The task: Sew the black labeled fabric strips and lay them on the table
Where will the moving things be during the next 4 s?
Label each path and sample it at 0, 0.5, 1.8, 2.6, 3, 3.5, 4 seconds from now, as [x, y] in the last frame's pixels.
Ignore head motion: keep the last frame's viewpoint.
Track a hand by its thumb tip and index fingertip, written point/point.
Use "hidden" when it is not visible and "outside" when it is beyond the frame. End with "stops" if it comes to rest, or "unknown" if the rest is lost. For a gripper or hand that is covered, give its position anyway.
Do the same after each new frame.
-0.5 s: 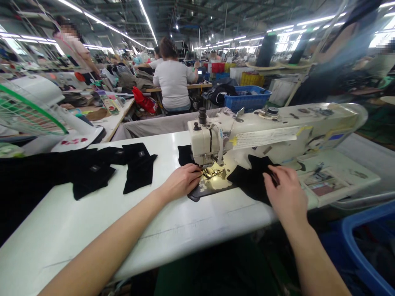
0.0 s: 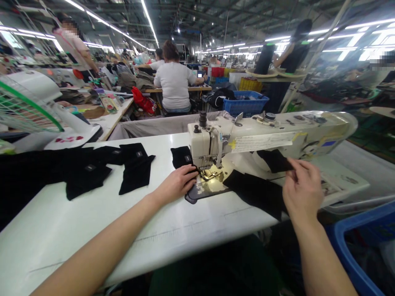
black labeled fabric strip: [183, 160] [160, 169] stops
black labeled fabric strip: [276, 161] [223, 214] [196, 211] [197, 206] [198, 205] [198, 205] [197, 201]
left hand: [196, 179]/[201, 176] [194, 188]/[192, 184] [202, 185]/[202, 185] [201, 183]/[203, 180] [201, 182]/[202, 180] [197, 187]/[202, 184] [205, 247]/[213, 236]
right hand: [288, 172]/[283, 160] [235, 200]/[230, 201] [218, 243]/[209, 233] [220, 233]/[212, 229] [220, 234]/[212, 229] [221, 234]/[212, 231] [221, 240]/[212, 232]

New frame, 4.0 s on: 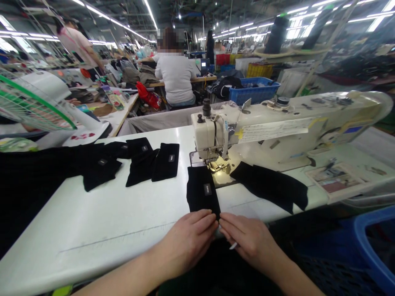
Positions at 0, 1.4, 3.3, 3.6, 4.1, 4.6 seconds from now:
black labeled fabric strip: [202, 192] [195, 165] [167, 154] stops
black labeled fabric strip: [270, 184] [270, 184] [294, 168] [230, 198] [222, 220] [210, 204]
left hand: [212, 237]/[220, 226] [208, 189]/[211, 186] [180, 173]/[180, 170] [211, 197]/[214, 185] [214, 215]/[214, 218] [198, 194]/[203, 196]
right hand: [227, 231]/[219, 223] [214, 185]/[211, 182] [304, 169]/[303, 168] [248, 191]/[245, 195] [247, 201]/[247, 205] [237, 192]/[238, 182]

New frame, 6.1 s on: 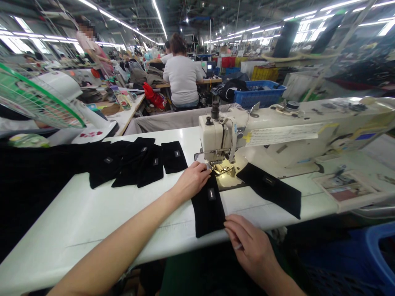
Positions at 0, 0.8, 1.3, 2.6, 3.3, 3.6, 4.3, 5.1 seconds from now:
black labeled fabric strip: [207, 204] [209, 202] [208, 189] [203, 169] [196, 156] [195, 153] [193, 153] [187, 154]
black labeled fabric strip: [270, 188] [270, 188] [270, 188] [270, 188] [268, 189] [272, 185] [238, 213] [202, 218]
left hand: [210, 176]/[211, 175] [209, 174]/[211, 172] [217, 211]/[221, 208] [214, 199]/[217, 192] [211, 180]/[213, 176] [209, 175]/[212, 171] [203, 173]/[207, 167] [206, 177]/[207, 180]
right hand: [236, 233]/[223, 225] [234, 228]/[223, 224] [243, 237]/[225, 223] [227, 198]/[217, 191] [270, 179]/[274, 184] [276, 178]/[282, 181] [245, 199]/[236, 192] [227, 230]/[222, 223]

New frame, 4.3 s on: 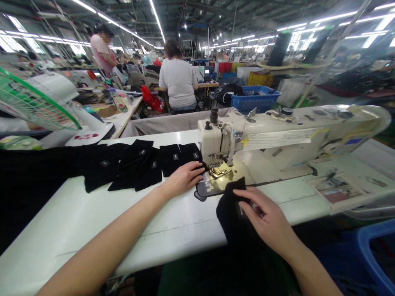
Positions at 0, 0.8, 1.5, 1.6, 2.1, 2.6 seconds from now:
black labeled fabric strip: [238, 215] [205, 219] [206, 209] [206, 209] [207, 206] [207, 205]
left hand: [201, 176]/[205, 171] [204, 180]/[206, 183] [209, 181]/[210, 180] [209, 180]/[210, 179] [209, 179]/[212, 177] [208, 179]/[212, 176]
right hand: [243, 202]/[234, 195] [226, 234]/[220, 226] [232, 235]/[221, 233] [232, 234]/[221, 232] [234, 233]/[223, 233] [236, 234]/[222, 232]

